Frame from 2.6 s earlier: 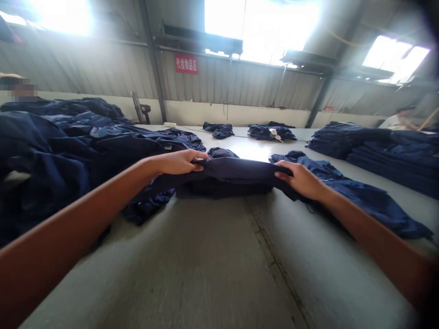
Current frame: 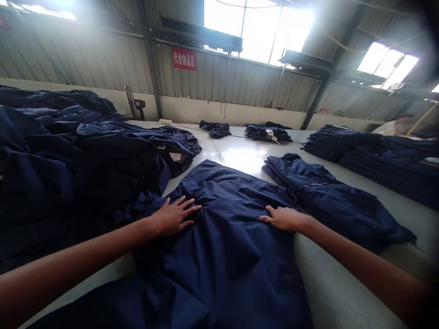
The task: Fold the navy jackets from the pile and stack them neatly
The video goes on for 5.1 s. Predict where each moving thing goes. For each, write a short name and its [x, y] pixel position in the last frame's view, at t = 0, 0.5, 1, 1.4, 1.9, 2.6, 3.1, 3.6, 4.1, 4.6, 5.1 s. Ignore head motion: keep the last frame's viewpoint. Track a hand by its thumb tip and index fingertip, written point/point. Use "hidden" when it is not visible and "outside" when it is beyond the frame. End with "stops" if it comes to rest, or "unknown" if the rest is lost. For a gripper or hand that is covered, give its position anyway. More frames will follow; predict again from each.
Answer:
navy hooded jacket: [226, 238] [224, 218] [225, 219] [224, 217] [215, 217] [223, 220] [214, 211] [217, 209] [214, 214] [206, 208] [210, 212]
left hand: [193, 222]/[202, 208] [205, 232]/[210, 214] [208, 203]/[211, 191] [207, 206]/[210, 192] [201, 198]/[202, 187] [205, 208]/[210, 196] [256, 196]/[261, 190] [257, 196]/[262, 190] [253, 199]/[266, 190] [251, 195]/[256, 188] [256, 192]/[254, 175]
right hand: [261, 216]/[266, 210] [252, 201]/[248, 192] [250, 208]/[247, 197] [252, 206]/[250, 197] [239, 236]/[230, 226] [264, 204]/[261, 195] [261, 212]/[268, 199] [280, 198]/[278, 199] [268, 196]/[262, 196] [260, 209]/[257, 202] [281, 195]/[280, 197]

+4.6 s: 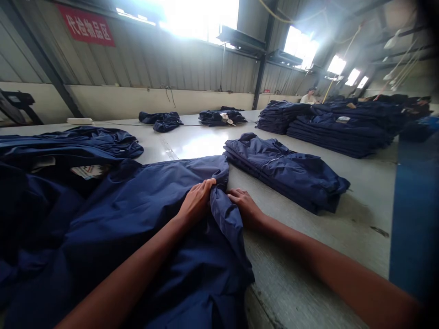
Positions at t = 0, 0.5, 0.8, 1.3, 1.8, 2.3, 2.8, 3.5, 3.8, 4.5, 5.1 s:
navy hooded jacket: [151, 239] [157, 244] [164, 247] [152, 251] stops
left hand: [212, 196]/[216, 186] [217, 191]/[210, 171] [212, 187]/[215, 180] [212, 195]/[217, 191] [213, 195]/[218, 185] [206, 192]/[213, 174] [218, 201]/[223, 192] [219, 201]/[223, 190] [217, 203]/[225, 192] [223, 202]/[225, 184] [225, 203]/[223, 181]
right hand: [226, 209]/[221, 202] [245, 185]/[244, 188] [253, 178]/[249, 172] [233, 192]/[226, 182] [232, 196]/[231, 201] [248, 177]/[244, 175] [232, 201]/[226, 192] [245, 182]/[237, 177] unknown

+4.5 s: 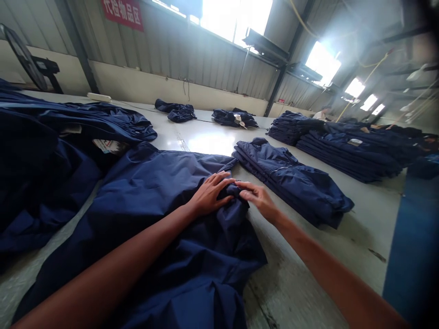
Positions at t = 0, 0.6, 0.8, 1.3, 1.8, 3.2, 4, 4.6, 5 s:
navy hooded jacket: [161, 230] [159, 228] [162, 229] [166, 224] [167, 224] [193, 240] [201, 231] [197, 237] [201, 235]
left hand: [232, 196]/[236, 180] [233, 198]/[235, 176] [231, 198]/[235, 173] [232, 194]/[232, 170] [231, 201]/[235, 191] [142, 243]/[145, 212] [125, 228]/[136, 221] [65, 201]/[83, 200] [115, 210]/[119, 203]
right hand: [244, 189]/[238, 182] [261, 178]/[265, 176] [250, 186]/[252, 178] [257, 186]/[245, 176] [248, 187]/[245, 174] [179, 209]/[155, 202] [162, 213]/[151, 214] [170, 206]/[153, 188] [159, 213]/[148, 207]

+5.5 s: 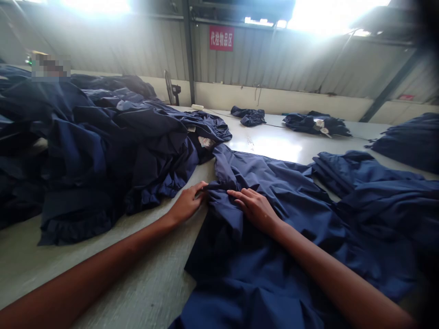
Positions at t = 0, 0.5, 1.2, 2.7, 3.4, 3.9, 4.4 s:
navy hooded jacket: [271, 233] [265, 231] [266, 236] [269, 239] [266, 239] stops
left hand: [212, 192]/[214, 189] [192, 168]/[191, 171] [219, 206]/[218, 185] [201, 186]/[200, 170] [218, 196]/[217, 172] [208, 204]/[222, 185] [199, 202]/[223, 194]
right hand: [237, 200]/[228, 192] [240, 200]/[233, 181] [243, 204]/[230, 195] [240, 202]/[233, 183] [241, 204]/[229, 200] [241, 203]/[229, 191] [239, 204]/[227, 192]

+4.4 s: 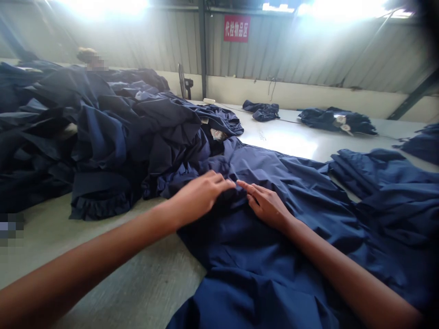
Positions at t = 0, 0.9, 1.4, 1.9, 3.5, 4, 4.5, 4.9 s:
navy hooded jacket: [274, 233] [283, 235] [258, 233] [246, 225] [263, 201] stops
left hand: [210, 191]/[234, 185] [160, 157]/[177, 134] [179, 231]/[187, 199] [230, 150]/[227, 145] [373, 229]/[388, 220] [413, 276]/[435, 270] [412, 290]/[435, 280] [420, 293]/[434, 279]
right hand: [249, 196]/[237, 183] [250, 194]/[239, 182] [320, 209]/[316, 196] unknown

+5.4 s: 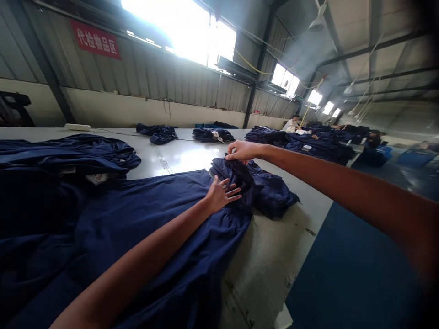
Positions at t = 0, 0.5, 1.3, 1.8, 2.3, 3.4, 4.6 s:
navy hooded jacket: [161, 238] [164, 238] [168, 240] [166, 240] [164, 245] [175, 241] [163, 255]
right hand: [225, 157]/[229, 156] [234, 163]/[237, 165] [227, 205]/[223, 194] [223, 214]/[217, 203] [225, 211]/[217, 202] [225, 210]/[218, 203] [23, 261]/[8, 264]

